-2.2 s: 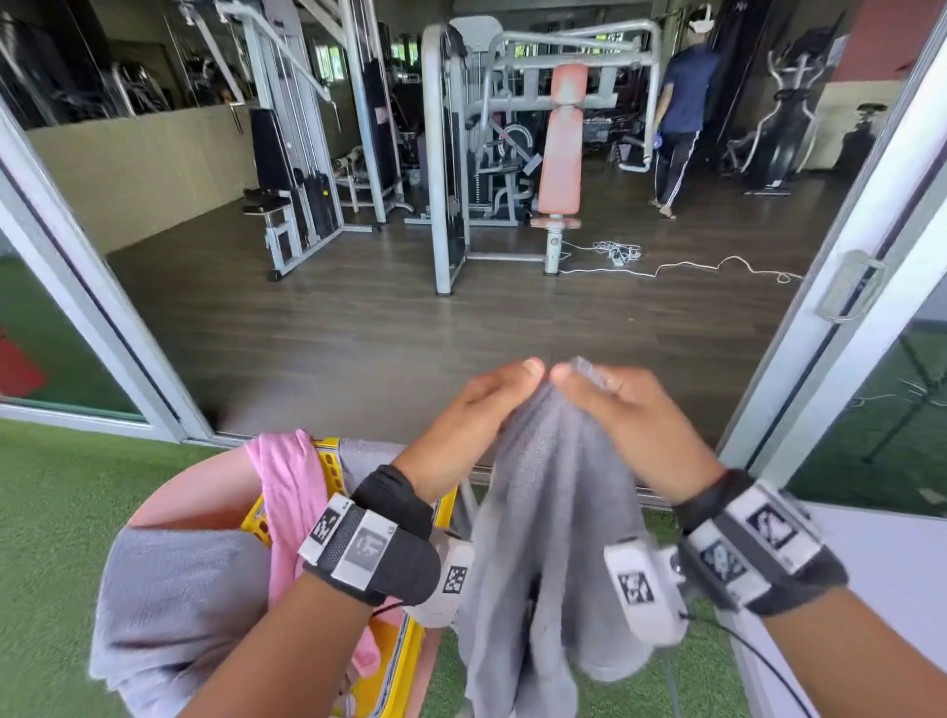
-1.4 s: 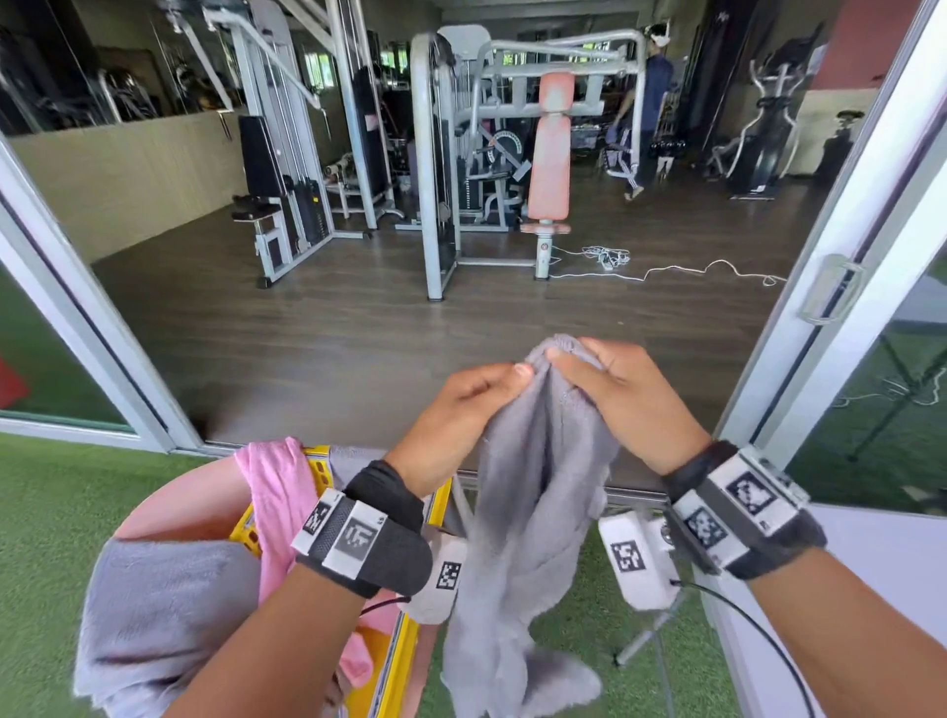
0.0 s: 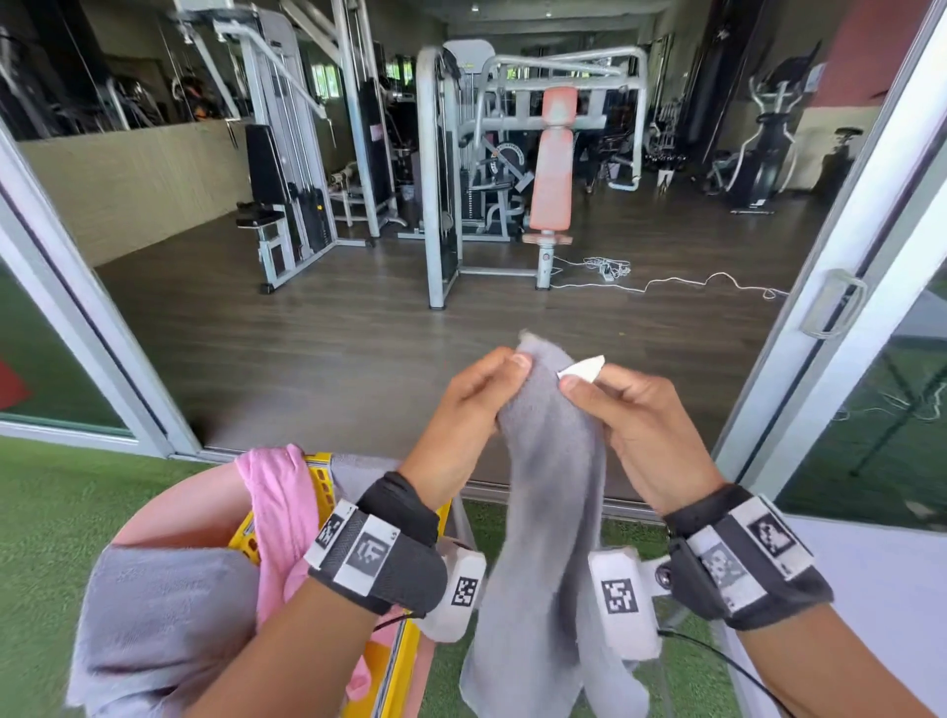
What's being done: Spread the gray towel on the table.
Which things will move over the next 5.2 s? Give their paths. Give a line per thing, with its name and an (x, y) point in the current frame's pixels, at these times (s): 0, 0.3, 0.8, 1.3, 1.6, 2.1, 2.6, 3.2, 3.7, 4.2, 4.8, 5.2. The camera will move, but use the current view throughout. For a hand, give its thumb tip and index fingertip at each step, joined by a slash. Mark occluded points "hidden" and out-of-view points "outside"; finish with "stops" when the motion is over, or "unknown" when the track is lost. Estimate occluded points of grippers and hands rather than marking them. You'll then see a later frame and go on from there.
gray towel: (550, 526) (529, 514) (545, 538) (541, 538) (527, 541) (608, 638) (686, 598) (636, 585) (724, 619) outside outside outside
left hand: (528, 361)/(542, 385) (484, 314)/(500, 338) (538, 363)/(521, 392) (559, 402)/(515, 419) (539, 391)/(504, 414) (629, 535)/(617, 519) (669, 483)/(634, 506) (650, 512)/(650, 503) outside outside outside outside
right hand: (559, 379)/(554, 393) (547, 406)/(543, 428) (551, 351)/(549, 352) (559, 362)/(549, 362) (571, 398)/(559, 407) (653, 505)/(643, 515) (780, 567)/(826, 591) (624, 439)/(613, 447) (751, 469)/(737, 475) outside outside outside

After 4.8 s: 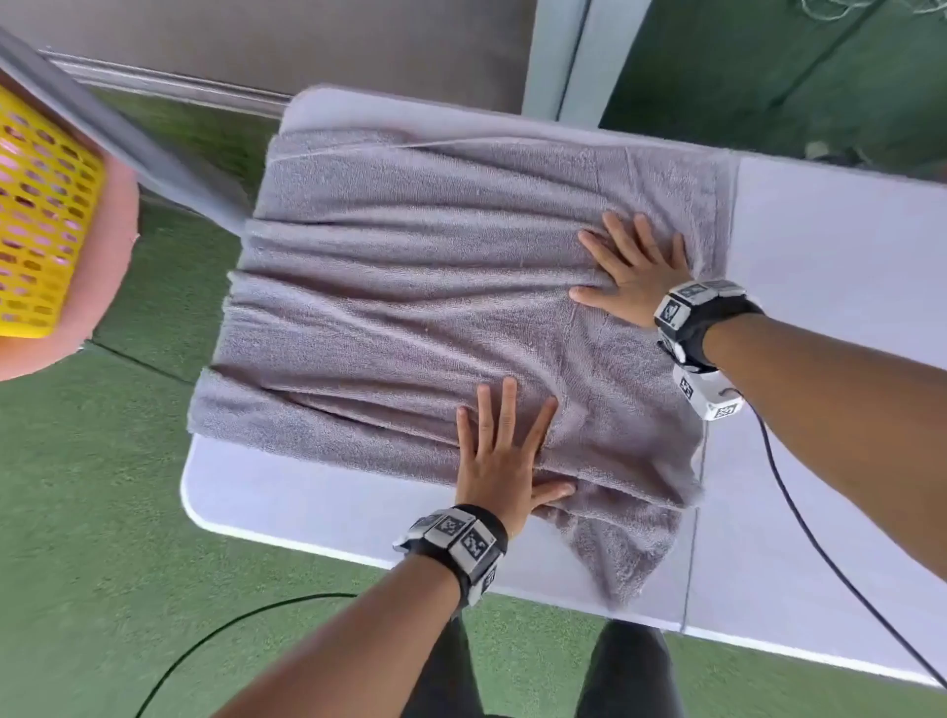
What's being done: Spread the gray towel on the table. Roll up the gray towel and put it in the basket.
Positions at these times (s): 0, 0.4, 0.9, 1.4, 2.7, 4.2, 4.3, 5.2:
gray towel: (466, 318) (768, 359) outside (925, 425) (870, 529) (621, 467) (623, 479) (614, 345)
left hand: (577, 484)/(549, 397) outside/(923, 457) outside (846, 570)/(858, 547) outside/(886, 707) (232, 538)/(248, 530) (219, 569)/(230, 566) unknown
right hand: (571, 294)/(578, 235) (936, 359)/(940, 297) outside outside outside (535, 643)/(531, 634) (529, 662)/(523, 653) unknown

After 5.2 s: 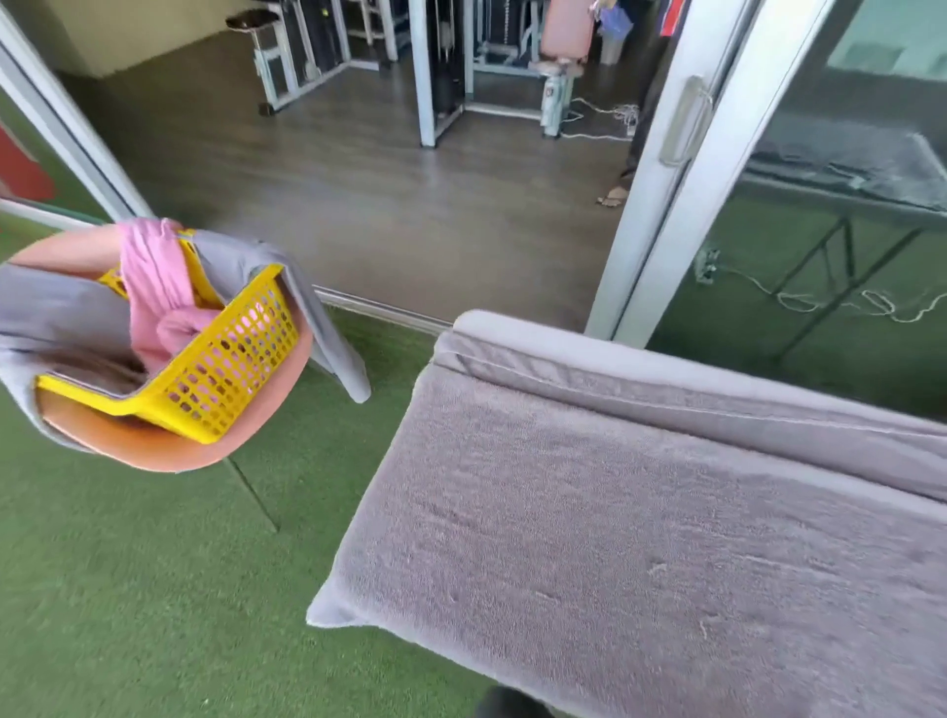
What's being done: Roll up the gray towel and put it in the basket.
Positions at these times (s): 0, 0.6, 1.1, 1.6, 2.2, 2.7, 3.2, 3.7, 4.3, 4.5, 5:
gray towel: (681, 540) (681, 540) (681, 540) (681, 540) (640, 593) (662, 599) (719, 545) stops

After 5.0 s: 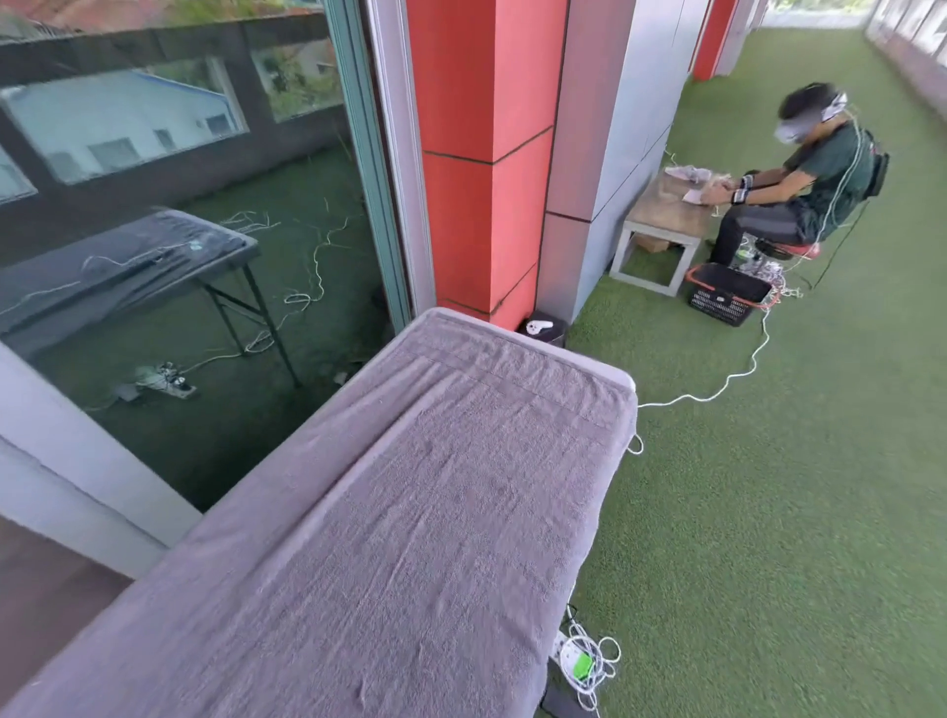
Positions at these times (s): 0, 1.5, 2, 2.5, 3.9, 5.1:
gray towel: (414, 518) (414, 518) (414, 518) (414, 518) (407, 536) (404, 530)

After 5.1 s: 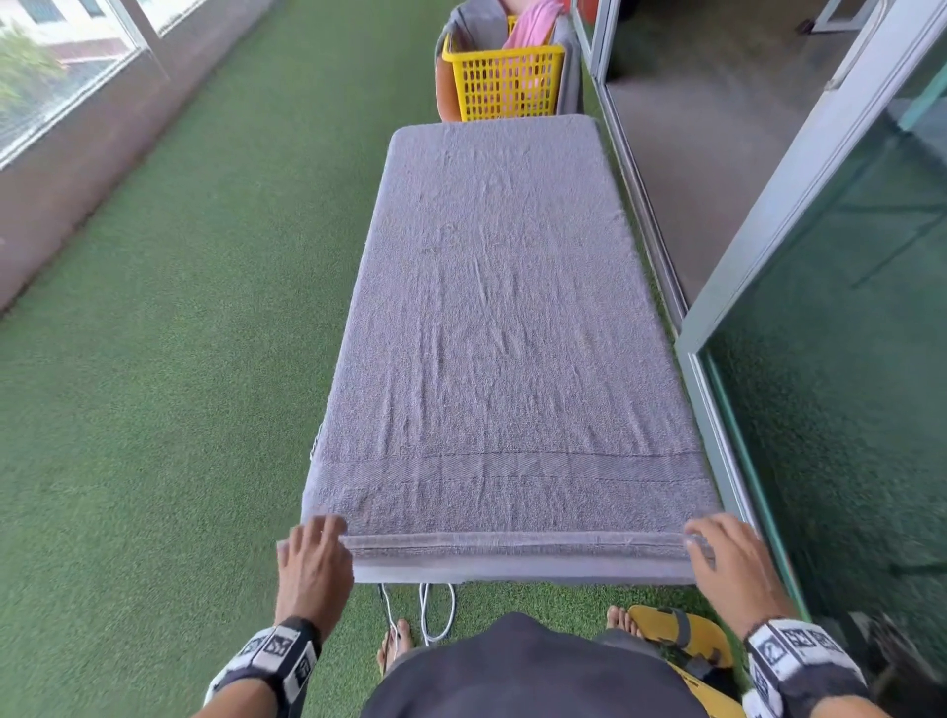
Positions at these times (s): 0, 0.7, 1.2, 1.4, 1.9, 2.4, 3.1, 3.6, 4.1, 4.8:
left hand: (335, 562)/(343, 540) (342, 544)/(346, 559) (364, 577)/(370, 545) (350, 558)/(364, 538) (353, 562)/(368, 531) (360, 522)/(363, 510) (367, 533)/(373, 513) (357, 507)/(368, 469) (355, 489)/(366, 454) (382, 517)/(381, 479)
right hand: (691, 559)/(687, 540) (719, 554)/(705, 561) (687, 578)/(673, 545) (697, 562)/(680, 539) (683, 561)/(666, 537) (684, 543)/(674, 529) (665, 538)/(654, 509) (670, 488)/(661, 462) (662, 474)/(653, 445) (658, 505)/(648, 467)

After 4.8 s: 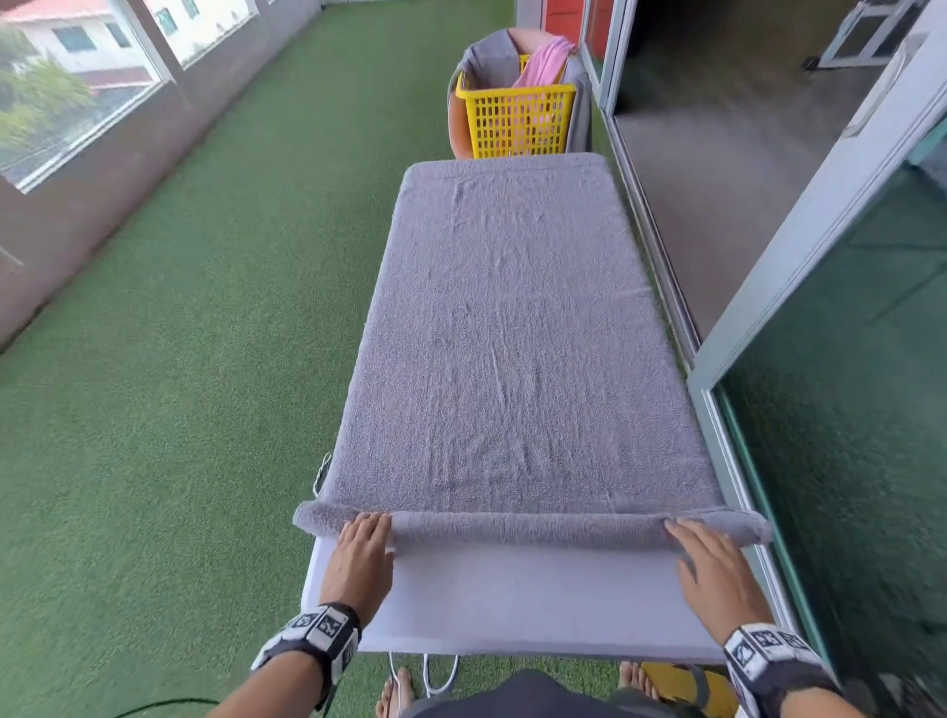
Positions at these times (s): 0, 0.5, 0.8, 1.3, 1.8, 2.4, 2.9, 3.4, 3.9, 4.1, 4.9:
gray towel: (515, 352) (517, 370) (515, 380) (514, 377) (515, 393) (516, 395) (512, 377) (511, 376) (511, 368) (514, 378) (514, 380)
left hand: (388, 578)/(388, 535) (376, 627)/(385, 593) (365, 606)/(378, 577) (372, 602)/(376, 567) (392, 615)/(387, 578) (385, 639)/(395, 600) (383, 610)/(386, 572) (359, 565)/(373, 559) (373, 539)/(382, 528) (380, 605)/(383, 558) (394, 587)/(380, 538)
right hand: (681, 572)/(669, 530) (702, 627)/(686, 594) (702, 610)/(695, 567) (692, 603)/(685, 559) (669, 612)/(673, 560) (692, 625)/(677, 586) (696, 610)/(682, 564) (681, 557)/(667, 545) (668, 518)/(657, 498) (661, 589)/(651, 537) (660, 573)/(642, 526)

